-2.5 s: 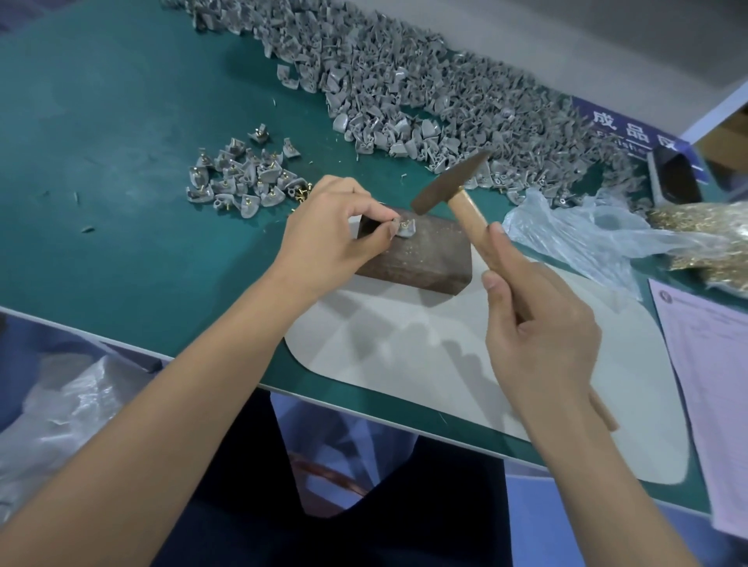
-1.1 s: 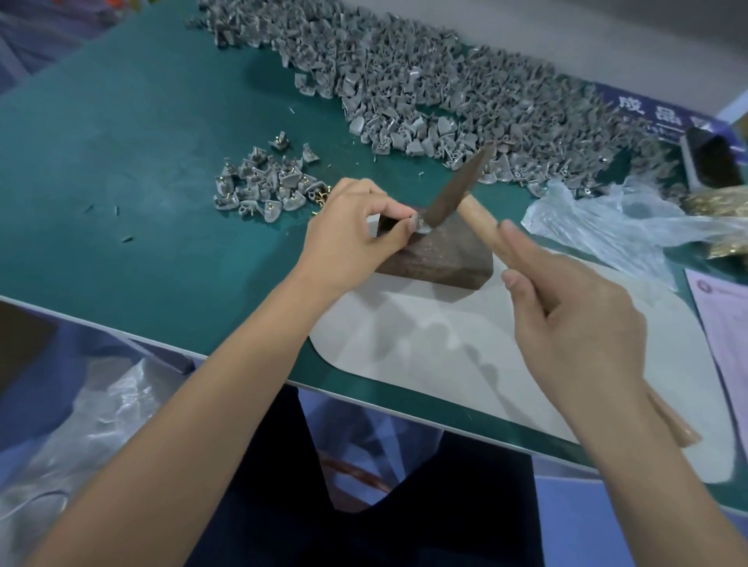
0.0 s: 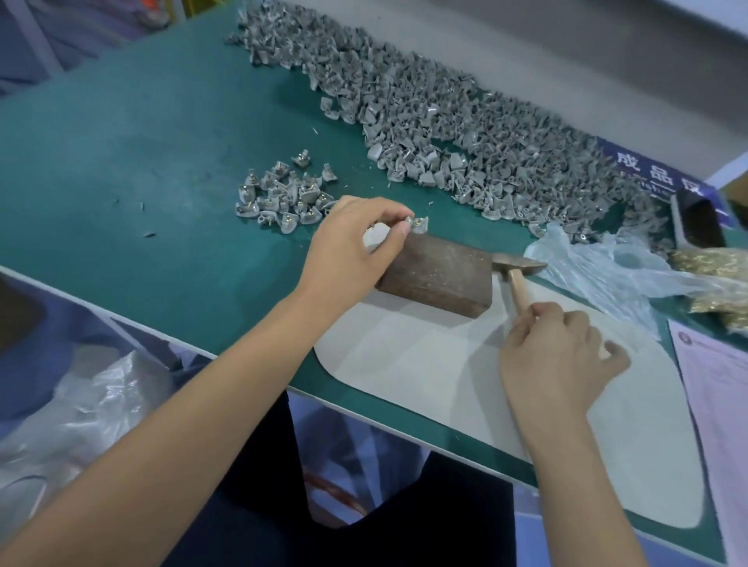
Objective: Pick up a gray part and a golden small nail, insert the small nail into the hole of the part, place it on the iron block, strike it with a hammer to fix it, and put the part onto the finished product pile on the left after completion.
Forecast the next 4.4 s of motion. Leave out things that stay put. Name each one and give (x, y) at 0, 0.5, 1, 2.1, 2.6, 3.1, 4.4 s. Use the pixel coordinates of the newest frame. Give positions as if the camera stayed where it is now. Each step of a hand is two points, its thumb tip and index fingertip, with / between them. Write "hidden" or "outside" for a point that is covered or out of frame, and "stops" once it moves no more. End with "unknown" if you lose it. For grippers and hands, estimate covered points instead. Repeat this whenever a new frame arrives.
hammer with wooden handle: (538, 345) (538, 365) stops
small gray part: (418, 224) (274, 208) hidden hidden hidden hidden hidden
small gray part: hidden hidden hidden hidden hidden (391, 171) (410, 226)
small golden nail: hidden hidden hidden (409, 240) (439, 215) hidden (433, 241)
left hand: (401, 222)/(407, 218) (284, 201)/(278, 201) (326, 253)/(325, 244) (402, 234)/(408, 252) (397, 198)/(404, 194) (393, 163)/(381, 160) (397, 220)/(413, 209)
right hand: (532, 322)/(540, 318) (396, 262)/(389, 251) (394, 271)/(386, 256) (416, 251)/(417, 239) (440, 220)/(437, 216) (427, 205)/(429, 204) (443, 251)/(440, 241)

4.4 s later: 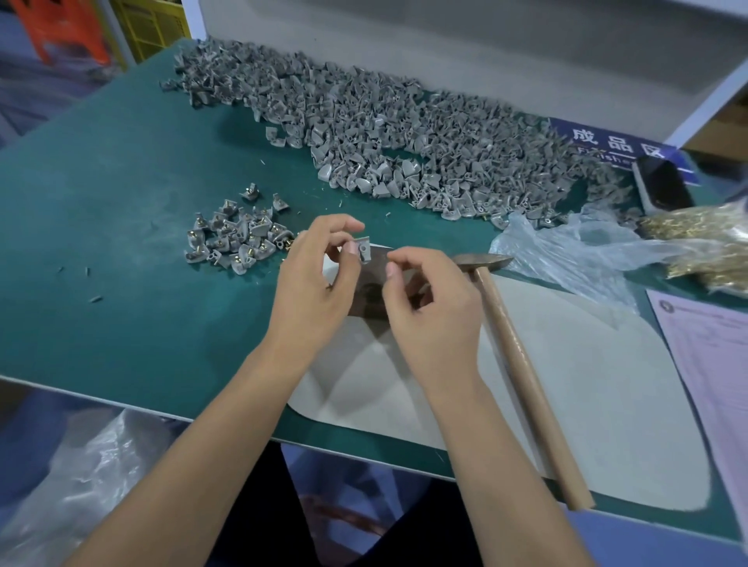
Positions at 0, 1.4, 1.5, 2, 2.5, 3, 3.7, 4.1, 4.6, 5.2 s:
small gray part: (362, 248) (381, 257) (381, 256) (381, 263) (380, 263) (380, 261) (374, 258) (378, 263) (379, 259) (395, 278)
small golden nail: (388, 260) (386, 259) (386, 259) (386, 263) (384, 263) (385, 259) (379, 255) (381, 260) (382, 256) (394, 275)
left hand: (348, 244)/(361, 231) (371, 262)/(374, 245) (373, 260)/(375, 244) (370, 266)/(377, 253) (367, 268)/(372, 256) (369, 267)/(373, 253) (363, 266)/(368, 255) (365, 267)/(371, 256) (367, 264)/(371, 250) (380, 275)/(382, 275)
right hand: (400, 267)/(395, 258) (399, 266)/(394, 259) (399, 267)/(394, 260) (398, 268)/(392, 262) (396, 266)/(388, 265) (398, 265)/(390, 266) (392, 264)/(383, 261) (396, 263)/(389, 264) (396, 261)/(389, 257) (505, 315)/(516, 315)

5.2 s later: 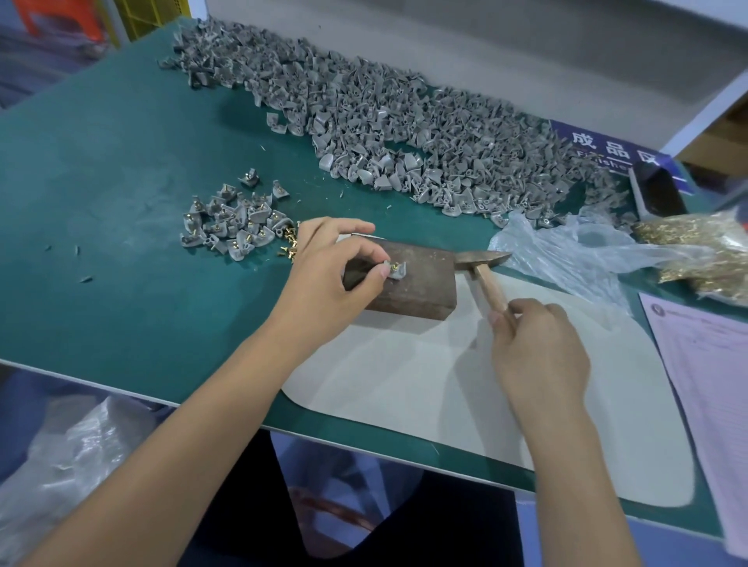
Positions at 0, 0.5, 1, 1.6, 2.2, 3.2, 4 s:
hammer with wooden handle: (521, 362) (518, 314) (492, 325) (491, 325) (501, 327) (494, 325) (514, 317)
right hand: (503, 312)/(513, 313) (482, 284)/(474, 238) (469, 301)/(461, 253) (465, 300)/(455, 252) (479, 295)/(475, 245) (473, 303)/(466, 254) (495, 287)/(498, 238)

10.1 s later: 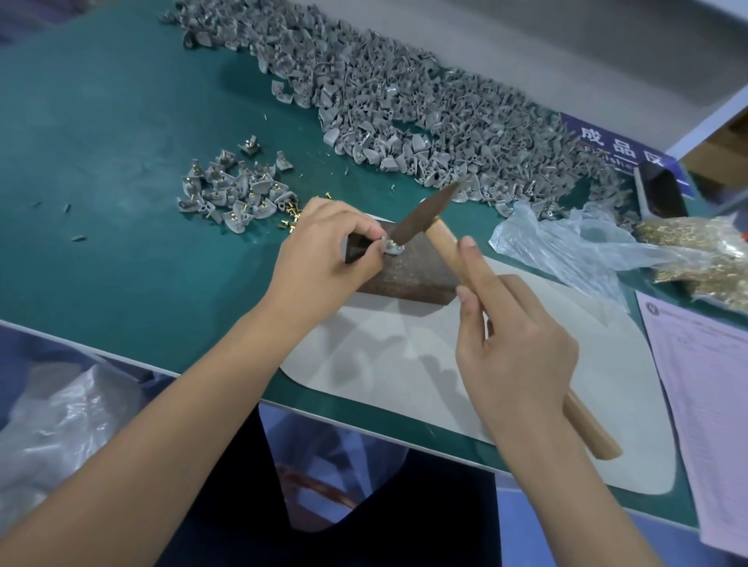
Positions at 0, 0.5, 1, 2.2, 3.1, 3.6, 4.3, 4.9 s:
hammer with wooden handle: (500, 313) (509, 306) (531, 333) (511, 355) stops
dark iron block: (401, 262) (401, 262) (401, 262) (402, 288) stops
small gray part: (394, 247) (393, 244) (393, 245) (337, 237) hidden hidden hidden hidden
small golden nail: (393, 244) (393, 243) (393, 242) (337, 235) hidden hidden hidden hidden
left hand: (378, 245)/(380, 243) (377, 245)/(378, 243) (377, 245)/(377, 242) (321, 242)/(321, 239) (241, 214)/(234, 205) (263, 213)/(269, 196) (220, 185)/(225, 177) (261, 218)/(271, 198)
right hand: (480, 290)/(477, 240) (482, 285)/(481, 237) (510, 287)/(512, 273) (456, 295)/(466, 272) (453, 297)/(461, 276) (451, 292)/(459, 272) (443, 296)/(460, 270) (437, 293)/(457, 266)

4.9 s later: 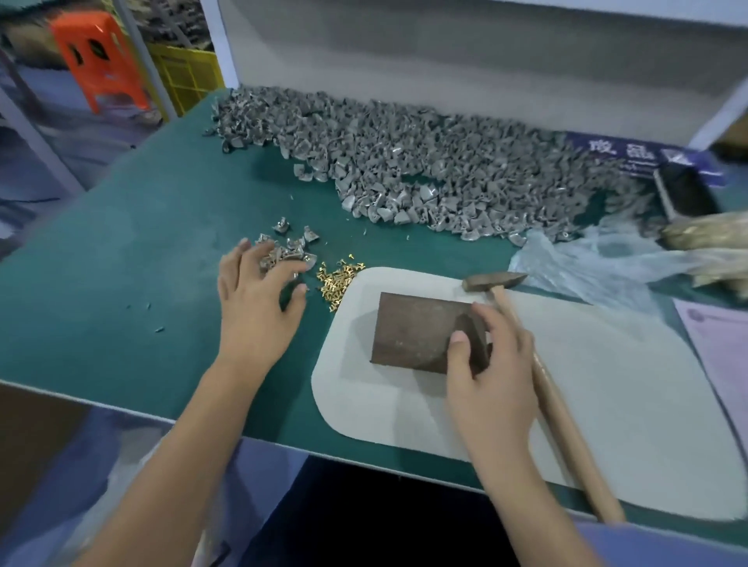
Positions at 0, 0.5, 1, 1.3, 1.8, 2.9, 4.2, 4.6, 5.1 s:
small gray part: hidden hidden hidden hidden hidden (456, 237) (416, 314) stops
small golden nail: hidden hidden hidden (454, 265) (496, 255) (488, 262) (420, 312) stops
left hand: (298, 287)/(304, 269) (308, 289)/(300, 286) (384, 266)/(381, 278) (451, 247)/(453, 272) (476, 243)/(479, 248) (448, 237)/(452, 233) (414, 318)/(417, 308) stops
right hand: (459, 335)/(475, 306) (463, 338)/(479, 313) (459, 319)/(462, 300) (456, 269)/(459, 255) (500, 257)/(494, 263) (492, 265)/(487, 267) (433, 312)/(427, 316) (429, 310)/(422, 312) (429, 315)/(428, 317)

